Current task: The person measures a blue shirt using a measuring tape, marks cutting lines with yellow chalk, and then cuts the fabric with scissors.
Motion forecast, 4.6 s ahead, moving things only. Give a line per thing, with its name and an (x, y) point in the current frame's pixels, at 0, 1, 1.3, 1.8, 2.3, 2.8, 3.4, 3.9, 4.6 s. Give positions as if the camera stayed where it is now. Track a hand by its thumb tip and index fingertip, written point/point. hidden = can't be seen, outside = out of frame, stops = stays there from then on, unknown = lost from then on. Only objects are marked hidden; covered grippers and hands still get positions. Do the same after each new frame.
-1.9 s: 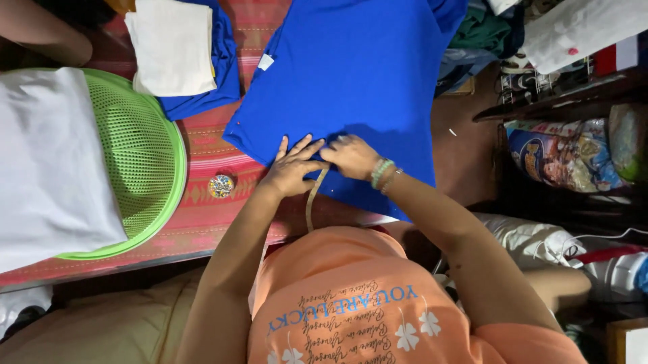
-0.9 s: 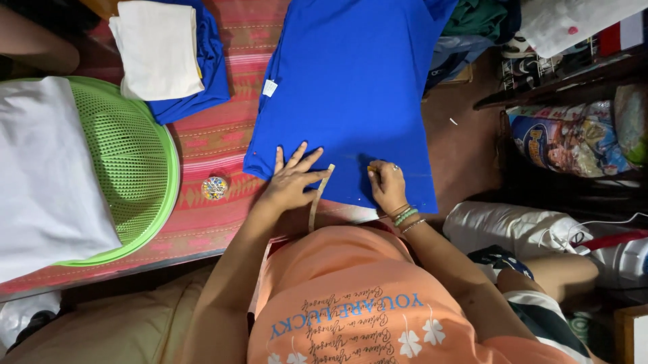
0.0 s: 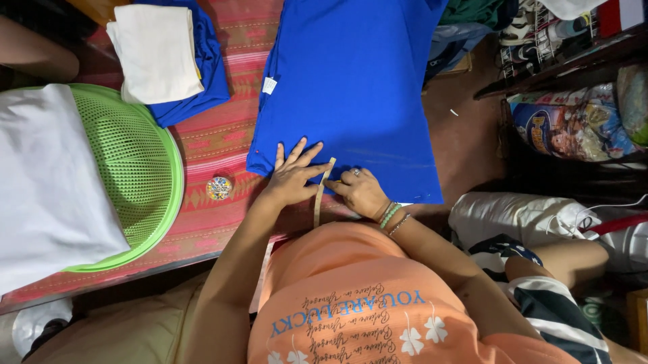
yellow chalk: hidden hidden hidden hidden (339, 154) (347, 153) (357, 151) hidden hidden
left hand: (317, 188)/(332, 166) (322, 192)/(332, 163) (316, 183)/(330, 163) (320, 188)/(330, 162) (318, 188)/(331, 163) (319, 188)/(325, 168) (319, 190)/(328, 164) (311, 188)/(320, 163) (307, 184)/(318, 164)
right hand: (338, 185)/(326, 184) (337, 183)/(323, 182) (335, 184)/(322, 183) (335, 183)/(322, 183) (337, 156)/(339, 152) (325, 159)/(320, 152) (352, 153)/(350, 150) (358, 169)/(354, 165) (363, 170)/(359, 166)

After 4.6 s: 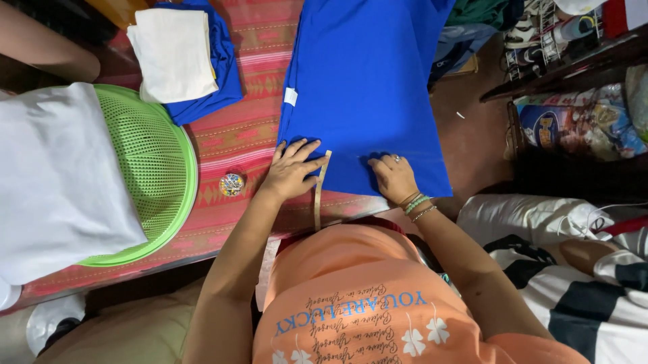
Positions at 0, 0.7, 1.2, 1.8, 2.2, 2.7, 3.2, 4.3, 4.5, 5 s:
left hand: (317, 180)/(328, 161) (319, 185)/(329, 162) (317, 185)/(327, 161) (314, 185)/(324, 161) (309, 185)/(318, 160) (312, 181)/(322, 160) (307, 181)/(320, 160) (307, 190)/(305, 187) (308, 186)/(305, 184) (311, 184)/(304, 182)
right hand: (373, 166)/(369, 162) (373, 163)/(372, 156) (324, 151)/(321, 146) (336, 153)/(331, 153) (345, 171)/(346, 169) (353, 172)/(347, 168) (325, 182)/(314, 180) stops

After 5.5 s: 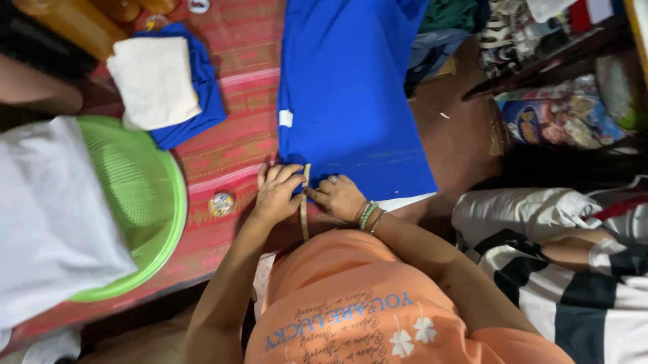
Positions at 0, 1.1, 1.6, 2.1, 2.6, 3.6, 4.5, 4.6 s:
measuring tape: (304, 202) (301, 202) (302, 202) (303, 203) (302, 203) (297, 204) (287, 206) (286, 206)
left hand: (302, 198)/(304, 181) (300, 199)/(304, 178) (301, 198)/(305, 177) (301, 198)/(307, 176) (300, 196)/(307, 177) (299, 199)/(300, 177) (281, 197)/(290, 172) (281, 196)/(290, 172)
right hand: (315, 196)/(304, 192) (330, 172)/(324, 160) (319, 167)/(315, 161) (318, 166)/(314, 159) (312, 165)/(309, 162) (322, 188)/(316, 183) (301, 196)/(285, 191) (301, 196)/(285, 191)

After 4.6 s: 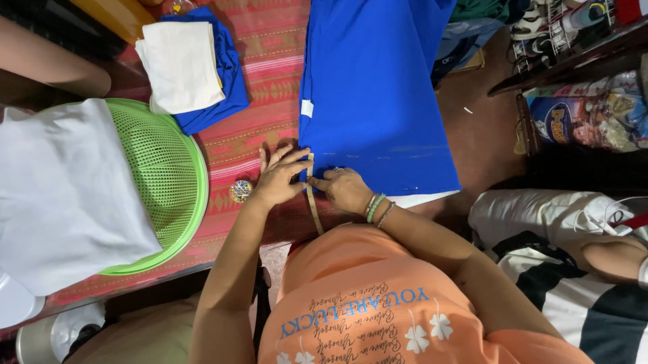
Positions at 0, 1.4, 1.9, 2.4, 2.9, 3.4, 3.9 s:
blue shirt: (373, 93) (373, 93) (373, 93) (373, 93) (373, 93) (376, 68) (356, 48)
measuring tape: (310, 196) (306, 196) (306, 196) (308, 197) (308, 200) (310, 205) (320, 214)
yellow chalk: hidden hidden hidden hidden hidden (346, 170) (289, 145)
left hand: (305, 186)/(316, 162) (303, 193)/(313, 160) (303, 195)/(314, 162) (305, 195)/(315, 162) (307, 197)/(314, 168) (306, 197)/(312, 175) (322, 213)/(326, 219)
right hand: (325, 186)/(309, 181) (322, 184)/(306, 177) (323, 185)/(307, 177) (314, 152)/(307, 146) (315, 158)/(309, 154) (342, 170)/(344, 168) (293, 147)/(290, 146)

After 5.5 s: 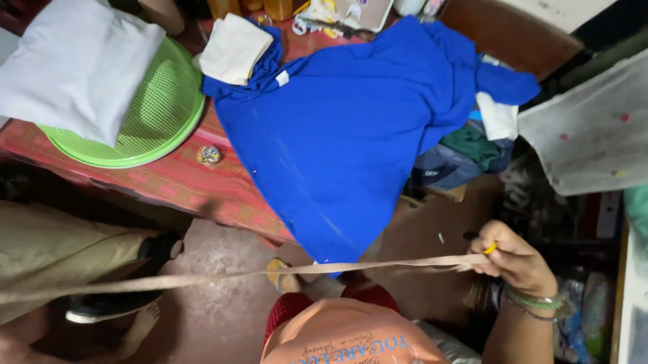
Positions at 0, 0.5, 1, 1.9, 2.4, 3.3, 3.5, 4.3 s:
measuring tape: (238, 275) (378, 281) (468, 290) (404, 246) (490, 201) hidden hidden hidden
yellow chalk: (490, 249) (614, 193) (463, 276) (334, 160) stops
pink-handled scissors: (344, 31) (344, 31) (344, 31) (344, 31) (344, 31) (346, 26) (344, 26) (352, 16)
right hand: (490, 255)/(484, 249) (610, 205)/(606, 199) (467, 277)/(452, 279) (470, 182)/(462, 179) unknown

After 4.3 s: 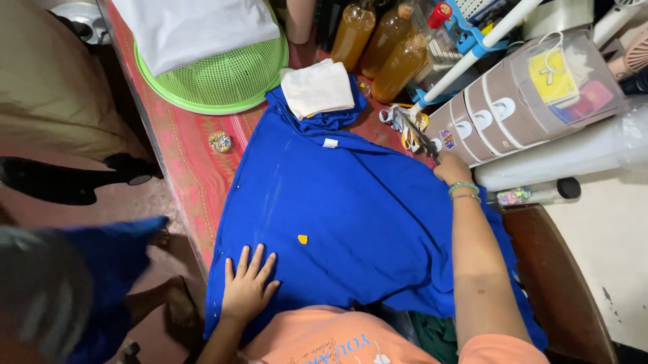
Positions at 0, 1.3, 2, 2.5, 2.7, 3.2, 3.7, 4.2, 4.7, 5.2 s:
blue shirt: (349, 227) (355, 240) (357, 243) (369, 224) (368, 221) (360, 217) (352, 221) (340, 224) (339, 227) (335, 227)
pink-handled scissors: (429, 148) (451, 172) (401, 228) (396, 188) (396, 185) (370, 225) (295, 286) (275, 309) (266, 343) (246, 361)
left hand: (279, 282)/(274, 254) (276, 277)/(271, 249) (264, 245)/(261, 227) (283, 198)/(281, 176) (275, 225)/(274, 202) (267, 265)/(259, 239) (243, 287)/(230, 278) (216, 277)/(209, 269) (231, 302)/(237, 286) (217, 285)/(220, 269)
right hand: (442, 174)/(436, 166) (448, 190)/(454, 180) (389, 238)/(399, 232) (397, 203)/(404, 200) (397, 202)/(403, 197) (366, 246)/(377, 244) (286, 313)/(302, 317) (258, 338)/(273, 343) outside outside

